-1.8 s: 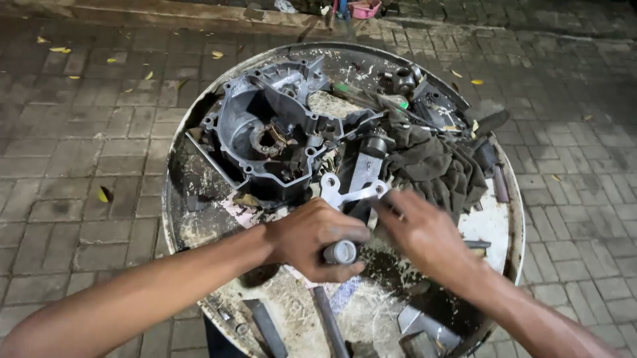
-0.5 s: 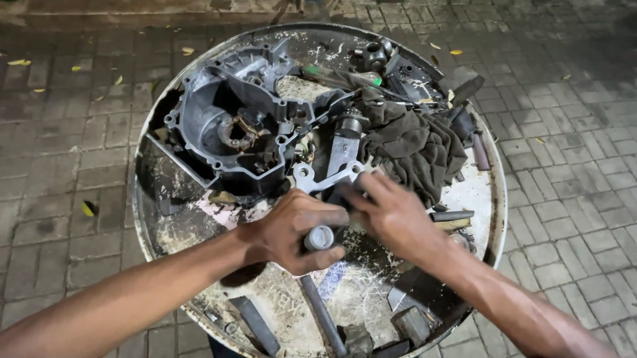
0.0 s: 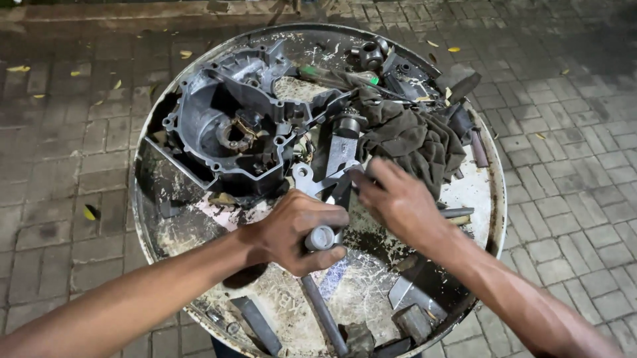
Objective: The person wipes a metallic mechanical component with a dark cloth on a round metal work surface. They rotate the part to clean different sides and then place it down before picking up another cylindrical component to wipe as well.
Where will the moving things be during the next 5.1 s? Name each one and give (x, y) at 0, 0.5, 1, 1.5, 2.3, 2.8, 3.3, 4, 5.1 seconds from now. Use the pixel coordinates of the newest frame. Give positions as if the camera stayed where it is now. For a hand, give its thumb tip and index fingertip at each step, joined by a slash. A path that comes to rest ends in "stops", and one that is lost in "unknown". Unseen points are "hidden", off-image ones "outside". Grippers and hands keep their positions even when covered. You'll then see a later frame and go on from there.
small dark piece of sandpaper: (356, 176) (348, 184) (352, 174) (354, 171) (341, 180) (351, 172) (353, 174) (355, 171) (340, 183)
right hand: (360, 195)/(358, 189) (351, 206)/(341, 189) (350, 196)/(353, 195) (354, 192)/(359, 187) (347, 202)/(345, 198) (349, 193)/(352, 191) (347, 197)/(351, 193) (359, 185)/(356, 182) (343, 205)/(341, 194)

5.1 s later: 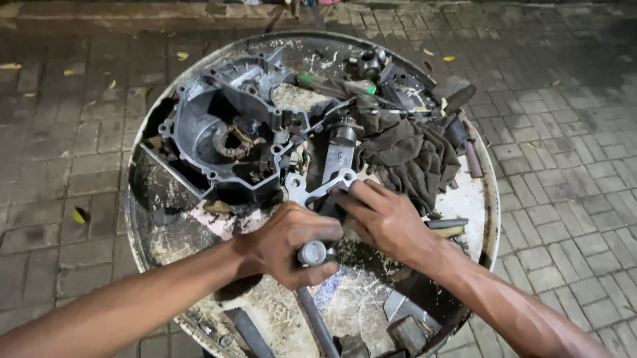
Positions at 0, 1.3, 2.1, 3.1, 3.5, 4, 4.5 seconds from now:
small dark piece of sandpaper: (338, 194) (344, 187) (352, 181) (335, 200) (347, 189) (333, 200) (351, 179)
left hand: (331, 265)/(341, 250) (332, 266)/(337, 251) (337, 270)/(342, 255) (340, 274)/(337, 259) stops
right hand: (341, 216)/(339, 205) (346, 205)/(341, 199) (351, 203)/(351, 185) (352, 223)/(332, 201) (352, 205)/(340, 189) (348, 222)/(329, 202) (352, 201)/(347, 188)

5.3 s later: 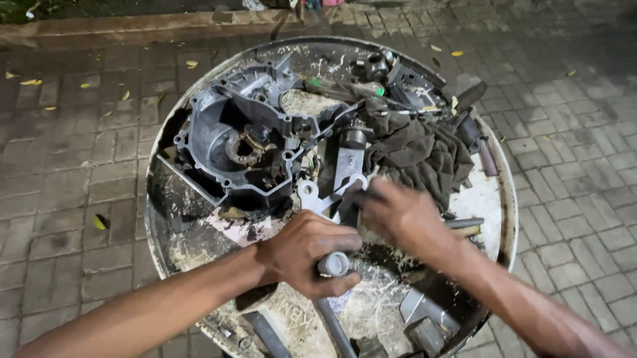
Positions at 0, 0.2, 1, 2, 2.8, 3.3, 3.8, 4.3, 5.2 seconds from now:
dark cloth rag: (418, 155) (418, 155) (418, 155) (411, 156) (405, 157) (397, 175) (403, 168) (396, 157) (400, 159)
small dark piece of sandpaper: (359, 194) (347, 200) (363, 182) hidden hidden hidden hidden hidden hidden
left hand: (353, 276)/(352, 261) (355, 279)/(350, 262) (355, 280)/(355, 260) (344, 321)/(345, 286) (349, 309)/(349, 282) (347, 295)/(346, 273) (342, 276)/(340, 258) (340, 274)/(336, 259) (344, 274)/(332, 261)
right hand: (358, 209)/(353, 194) (363, 217)/(343, 205) (362, 201)/(359, 187) (422, 143)/(424, 149) (401, 162)/(418, 155) (364, 211)/(359, 196) (356, 207)/(367, 204) (363, 189)/(381, 190) (359, 187)/(377, 191)

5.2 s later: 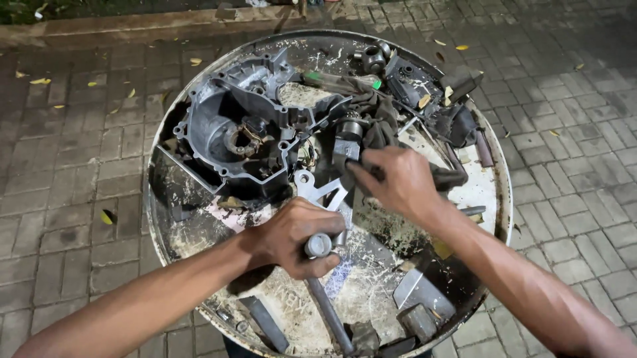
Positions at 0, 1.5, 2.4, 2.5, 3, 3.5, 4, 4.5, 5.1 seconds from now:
silver forked metal bracket with peg: (317, 199) (317, 211) (322, 213) (323, 213) (323, 212) (323, 212) (324, 204) (329, 202) (317, 206)
dark cloth rag: (388, 144) (384, 138) (402, 135) (402, 135) (402, 135) (402, 135) (391, 158) (384, 173) (378, 161)
left hand: (337, 258)/(326, 246) (330, 313)/(340, 275) (341, 309)/(345, 275) (351, 289)/(344, 276) (335, 314)/(346, 275) (335, 315)/(345, 274) (334, 284)/(338, 256) (320, 249)/(312, 220) (311, 245)/(294, 224)
right hand: (354, 175)/(372, 179) (350, 208)/(356, 138) (348, 189)/(363, 180) (351, 184)/(368, 184) (383, 139)/(368, 163) (357, 182)/(358, 179) (412, 140)/(388, 127) (396, 142)/(370, 121) (406, 131)/(388, 101)

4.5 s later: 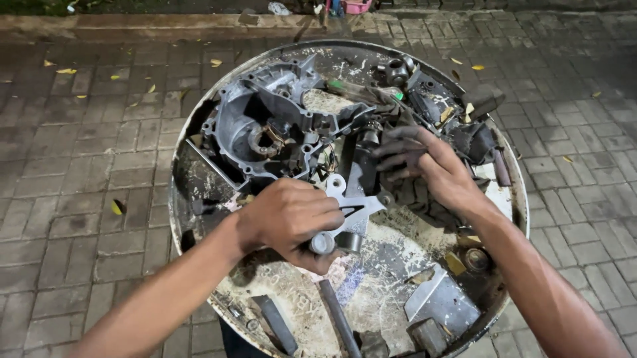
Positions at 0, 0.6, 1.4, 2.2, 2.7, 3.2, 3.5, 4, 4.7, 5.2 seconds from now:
silver forked metal bracket with peg: (345, 210) (334, 213) (327, 201) (333, 204) (330, 203) (330, 217) (329, 212) (346, 225) (371, 251) (362, 230)
dark cloth rag: (413, 184) (403, 173) (402, 163) (412, 184) (405, 203) (415, 203) (419, 209) (430, 205) (418, 162) (423, 152)
left hand: (333, 255)/(326, 226) (325, 251)/(309, 229) (322, 243)/(336, 201) (325, 242)/(347, 208) (318, 240)/(347, 207) (312, 258)/(326, 216) (335, 265)/(331, 243) (430, 276)/(403, 287) outside/(417, 337) (432, 353)/(463, 308)
right hand: (416, 156)/(391, 134) (426, 147)/(411, 116) (420, 148)/(414, 103) (407, 154)/(396, 139) (393, 180)/(384, 146) (390, 168)/(384, 158) (391, 168)/(385, 159) (398, 164)/(395, 152) (396, 181)/(391, 168) (397, 170)/(390, 163)

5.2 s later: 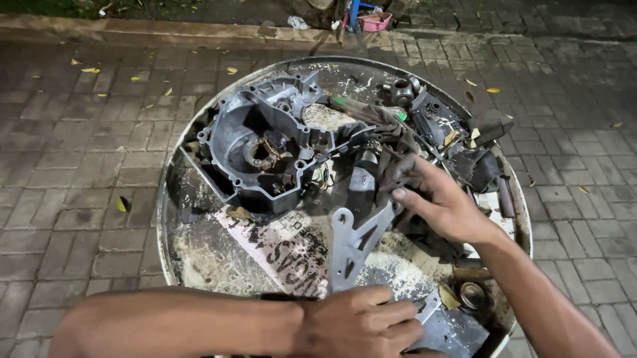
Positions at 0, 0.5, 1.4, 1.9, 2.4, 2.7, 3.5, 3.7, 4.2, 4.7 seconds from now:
silver forked metal bracket with peg: (353, 254) (361, 258) (357, 262) (347, 259) (349, 260) (352, 252) (341, 259) (349, 263) (341, 261) (345, 259)
dark cloth rag: (410, 184) (406, 177) (400, 178) (396, 177) (390, 182) (412, 199) (393, 176) (389, 176) (395, 180) (402, 187)
left hand: outside/(455, 349) outside/(425, 342) outside/(431, 342) outside/(427, 333) outside/(429, 340) outside/(431, 336) outside/(435, 330) (415, 357)/(440, 329) outside/(431, 340) outside/(432, 342)
right hand: (396, 193)/(389, 185) (395, 196)/(398, 186) (378, 211)/(373, 203) (363, 249)/(356, 232) (357, 223)/(363, 210) (401, 167)/(411, 157) (385, 211)/(373, 205) (380, 224)/(377, 214) (399, 233)/(395, 240) (359, 261)/(390, 257)

